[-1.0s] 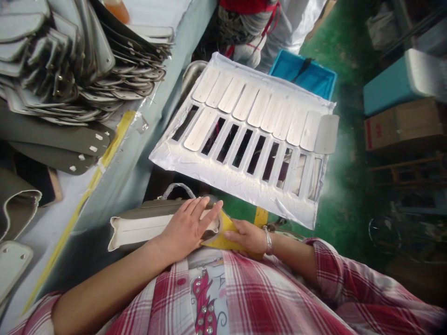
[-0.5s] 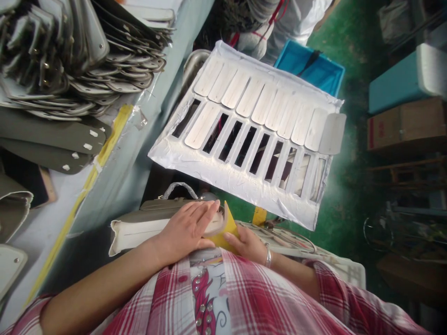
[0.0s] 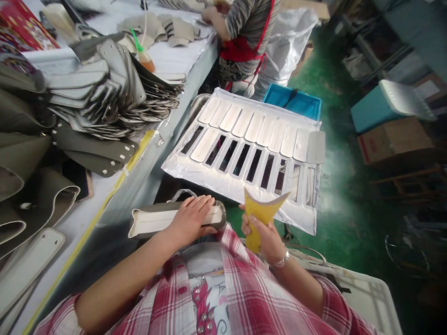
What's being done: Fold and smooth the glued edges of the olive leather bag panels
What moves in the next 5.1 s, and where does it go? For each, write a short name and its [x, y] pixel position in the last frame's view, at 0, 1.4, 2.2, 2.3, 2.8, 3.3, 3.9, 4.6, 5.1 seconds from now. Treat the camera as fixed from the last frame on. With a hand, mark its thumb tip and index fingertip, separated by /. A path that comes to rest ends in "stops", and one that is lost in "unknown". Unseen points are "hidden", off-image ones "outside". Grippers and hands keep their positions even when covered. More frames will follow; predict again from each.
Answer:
olive leather bag with white base: [176, 220] [173, 221] [170, 218] [167, 215] [164, 220] [170, 219] [176, 218] [176, 219] [170, 222]
yellow forked plastic tool: [260, 216] [218, 175] [160, 195] [152, 193] [135, 194] [135, 195] [134, 195] [137, 194] [142, 197]
left hand: [216, 229]/[215, 200] [216, 234]/[213, 204] [129, 217]/[136, 202] [130, 216]/[140, 202] [135, 218]/[144, 208] unknown
right hand: [246, 214]/[245, 219] [208, 178]/[205, 182] [137, 195]/[151, 196] [125, 197]/[141, 197] [111, 216]/[131, 205] [111, 217]/[131, 207] [113, 219]/[131, 209] [112, 219]/[133, 210] [116, 211]/[135, 208]

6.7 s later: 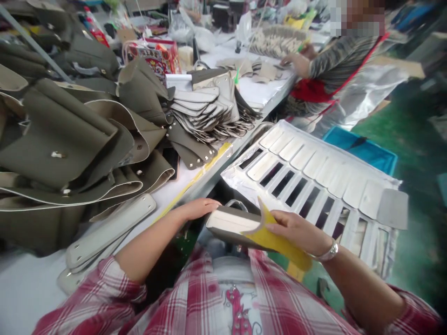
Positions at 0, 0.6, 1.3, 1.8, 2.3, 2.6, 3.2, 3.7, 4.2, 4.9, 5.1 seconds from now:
olive leather bag with white base: [236, 226] [248, 236] [253, 226] [254, 229] [258, 233] [259, 230] [255, 237] [246, 232] [256, 238] [250, 234] [251, 232]
yellow forked plastic tool: [275, 238] [208, 265] [205, 242] [208, 242] [213, 247] [212, 243] [314, 261] [325, 258] [320, 251] stops
left hand: [218, 207]/[222, 207] [194, 207]/[214, 206] [212, 202]/[221, 202] [218, 206]/[221, 204] [237, 213]/[233, 215] [240, 209]/[231, 212] [224, 211]/[226, 207] [222, 213]/[221, 207] [225, 216]/[224, 210] [222, 211]/[221, 207] [223, 210]/[222, 205]
right hand: [264, 223]/[263, 229] [211, 254]/[211, 259] [211, 232]/[205, 240] [212, 233]/[209, 241] [215, 236]/[215, 244] [217, 233]/[216, 241] [340, 260]/[325, 252] [337, 247]/[334, 255] [316, 237]/[315, 235] [296, 249]/[289, 231] [292, 249]/[287, 229]

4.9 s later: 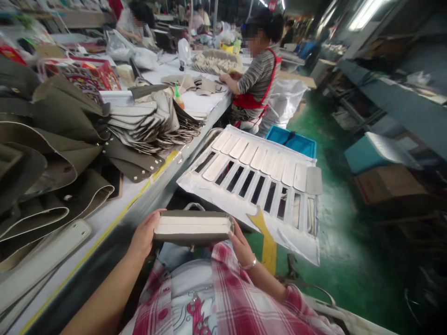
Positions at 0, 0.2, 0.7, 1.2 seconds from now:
left hand: [160, 213]/[165, 209] [160, 211]/[166, 208] [172, 218]/[171, 205] [220, 234]/[218, 209]
right hand: [231, 229]/[230, 215] [226, 230]/[227, 214] [230, 231]/[228, 220] [230, 233]/[235, 235]

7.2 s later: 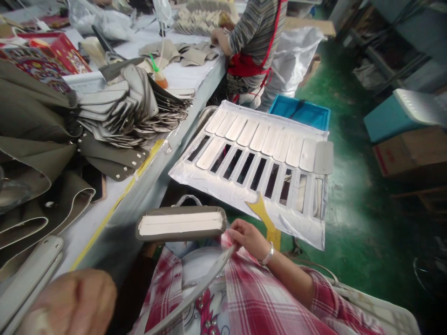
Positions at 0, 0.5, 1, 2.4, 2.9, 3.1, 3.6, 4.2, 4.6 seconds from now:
yellow forked plastic tool: [261, 210] [258, 209] [268, 209] [235, 213] [245, 269] [251, 271] [249, 246] [244, 238] [237, 236]
long rounded leather panel with studs: hidden hidden [73, 314] [31, 274] stops
right hand: [228, 225]/[234, 230] [262, 220]/[262, 210] [255, 211]/[256, 206] [227, 203]/[228, 205] [236, 258]/[237, 277] [241, 259]/[234, 266] [236, 244]/[236, 258] [227, 232]/[232, 252] [223, 230]/[224, 248]

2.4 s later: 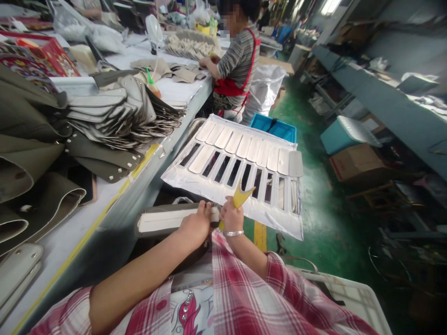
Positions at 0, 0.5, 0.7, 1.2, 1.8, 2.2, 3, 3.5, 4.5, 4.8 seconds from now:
olive leather bag with white base: [178, 221] [180, 222] [181, 222] [185, 220] [186, 218] [185, 217] [187, 218] [186, 218] stops
yellow forked plastic tool: [235, 202] [249, 245] [253, 247] [249, 228] [244, 223] [238, 222] [240, 225] [238, 220] [233, 212] [233, 214]
left hand: [210, 225]/[210, 204] [209, 231]/[215, 214] [213, 237]/[221, 220] [219, 232]/[212, 201] [220, 229]/[213, 199] [218, 229]/[213, 200] [220, 226]/[217, 199] [217, 222]/[216, 199] [221, 228]/[217, 199] [220, 231]/[217, 201]
right hand: [227, 195]/[227, 198] [239, 240]/[241, 258] [243, 241]/[237, 250] [237, 229]/[237, 243] [227, 222]/[233, 238] [223, 221]/[226, 237] [230, 222]/[231, 243] [223, 219]/[229, 237] [226, 206]/[233, 210] [225, 209]/[234, 213]

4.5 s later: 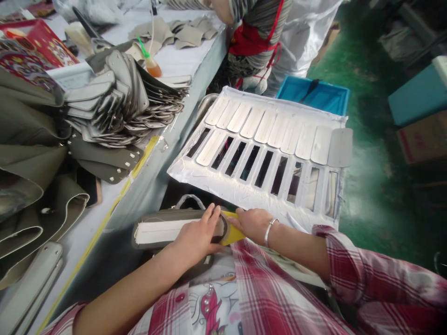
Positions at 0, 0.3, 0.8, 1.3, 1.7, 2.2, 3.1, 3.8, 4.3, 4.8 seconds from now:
yellow forked plastic tool: [236, 229] [236, 232] [235, 232] [238, 234] [237, 237] [234, 238] [231, 242] [240, 262] [226, 259] [213, 256]
left hand: [220, 246]/[219, 208] [219, 249]/[219, 210] [219, 251]/[217, 210] [219, 252]/[218, 212] [217, 255]/[220, 214] [215, 253]/[219, 214] [206, 255]/[218, 219] [199, 264]/[206, 236] [195, 261]/[209, 241] [184, 255]/[205, 239]
right hand: [228, 219]/[240, 219] [228, 221]/[240, 224] [227, 222]/[239, 223] [228, 223]/[241, 225] [230, 226]/[240, 230] [229, 227]/[240, 231] [227, 232]/[237, 237] [233, 261]/[231, 258] unknown

